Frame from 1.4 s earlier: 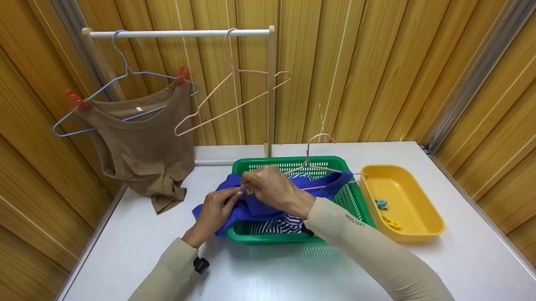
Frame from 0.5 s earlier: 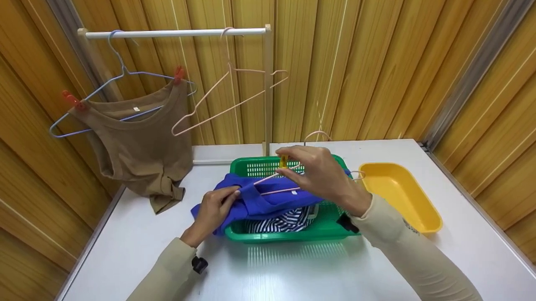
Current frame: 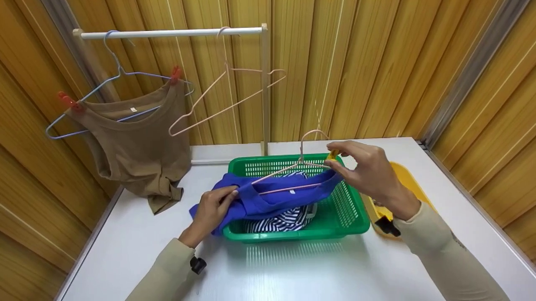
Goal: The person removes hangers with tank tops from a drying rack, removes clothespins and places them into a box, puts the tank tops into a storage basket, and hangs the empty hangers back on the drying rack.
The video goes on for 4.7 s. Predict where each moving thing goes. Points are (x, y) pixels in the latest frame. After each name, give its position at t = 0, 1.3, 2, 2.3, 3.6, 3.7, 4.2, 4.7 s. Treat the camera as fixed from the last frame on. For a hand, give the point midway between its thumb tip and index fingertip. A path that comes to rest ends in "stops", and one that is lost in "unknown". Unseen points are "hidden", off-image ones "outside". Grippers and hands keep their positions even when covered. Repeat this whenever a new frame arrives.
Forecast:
yellow clothespin: (332, 156) (379, 190) hidden hidden hidden hidden hidden hidden
right hand: (332, 160) (381, 182) (346, 170) (338, 175) (358, 173) (359, 173) (366, 172) (368, 177)

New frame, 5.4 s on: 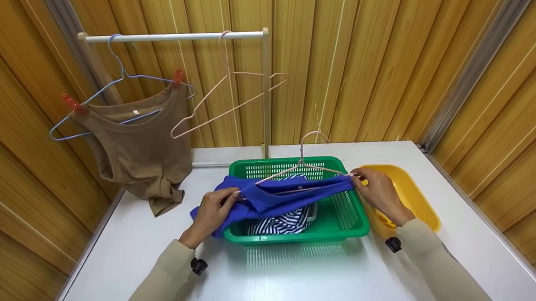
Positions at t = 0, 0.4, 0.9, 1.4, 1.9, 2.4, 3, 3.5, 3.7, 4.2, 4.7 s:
pink wire hanger: (301, 168) (304, 171) (303, 173) (302, 174) (304, 171) (306, 174) (309, 175) (310, 175) stops
blue tank top: (268, 200) (270, 202) (272, 201) (273, 198) (271, 199) (258, 201) stops
left hand: (244, 195) (254, 189) (268, 190) (259, 195) (245, 190) (225, 194) (223, 198) (224, 199) (225, 199) (226, 199) (223, 207)
right hand: (357, 178) (358, 179) (359, 179) (359, 180) (362, 181) (362, 182) (366, 179) (369, 178) stops

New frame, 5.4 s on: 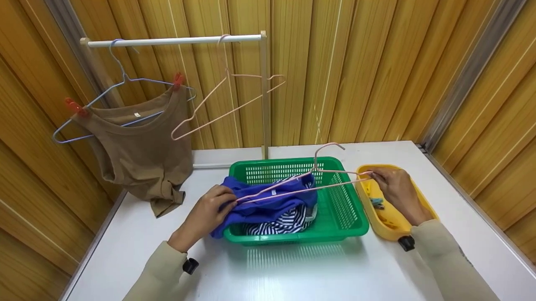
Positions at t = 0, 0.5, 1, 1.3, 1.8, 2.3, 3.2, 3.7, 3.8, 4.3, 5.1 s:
pink wire hanger: (314, 175) (312, 168) (292, 163) (270, 151) (243, 130) (200, 109) (121, 84) (154, 76) (163, 74) (187, 77) (202, 86)
left hand: (242, 205) (234, 195) (214, 191) (197, 189) (172, 182) (130, 176) (71, 169) (102, 143) (108, 140) (137, 135) (147, 138)
right hand: (374, 174) (372, 173) (361, 179) (354, 183) (350, 189) stops

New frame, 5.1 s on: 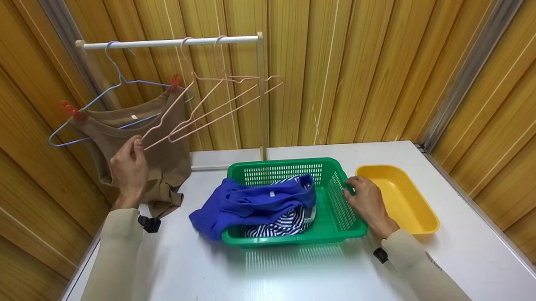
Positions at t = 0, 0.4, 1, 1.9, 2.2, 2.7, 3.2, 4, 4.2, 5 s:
blue tank top: (250, 204) (250, 204) (254, 203) (258, 187) (272, 196) (266, 202) (255, 203) (253, 197) (256, 192) (283, 208)
left hand: (144, 140) (187, 151) (232, 202) (249, 172) (270, 195) (265, 204) (226, 203) (224, 187) (231, 174) (259, 198)

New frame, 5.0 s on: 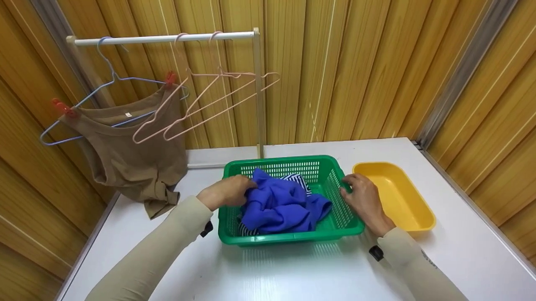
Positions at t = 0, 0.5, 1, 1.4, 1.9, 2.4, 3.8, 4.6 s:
blue wire hanger: (115, 81) (115, 81) (115, 81) (115, 81) (115, 81) (117, 81) (128, 78) (93, 62)
red clothespin: (63, 109) (63, 109) (63, 109) (63, 109) (63, 109) (68, 112) (84, 109) (46, 112)
red clothespin: (170, 80) (170, 80) (170, 80) (170, 80) (170, 80) (171, 79) (175, 76) (150, 52)
left hand: (256, 196) (251, 180) (203, 141) (112, 119) (51, 129) (63, 137) (94, 122) (59, 125)

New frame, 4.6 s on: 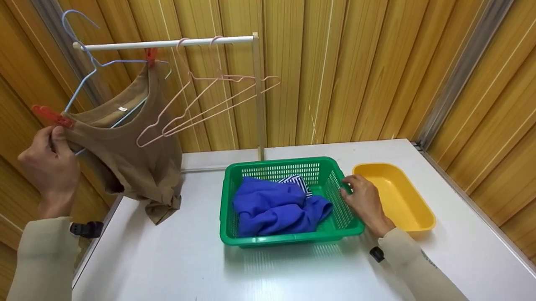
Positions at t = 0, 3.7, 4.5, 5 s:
blue wire hanger: (97, 68) (122, 140) (179, 106) (214, 68)
brown tank top: (137, 151) (139, 220) (199, 196) (223, 171)
red clothespin: (52, 116) (31, 181) (102, 140) (139, 108)
red clothespin: (152, 57) (209, 136) (268, 105) (306, 66)
left hand: (63, 129) (35, 195) (107, 154) (147, 123)

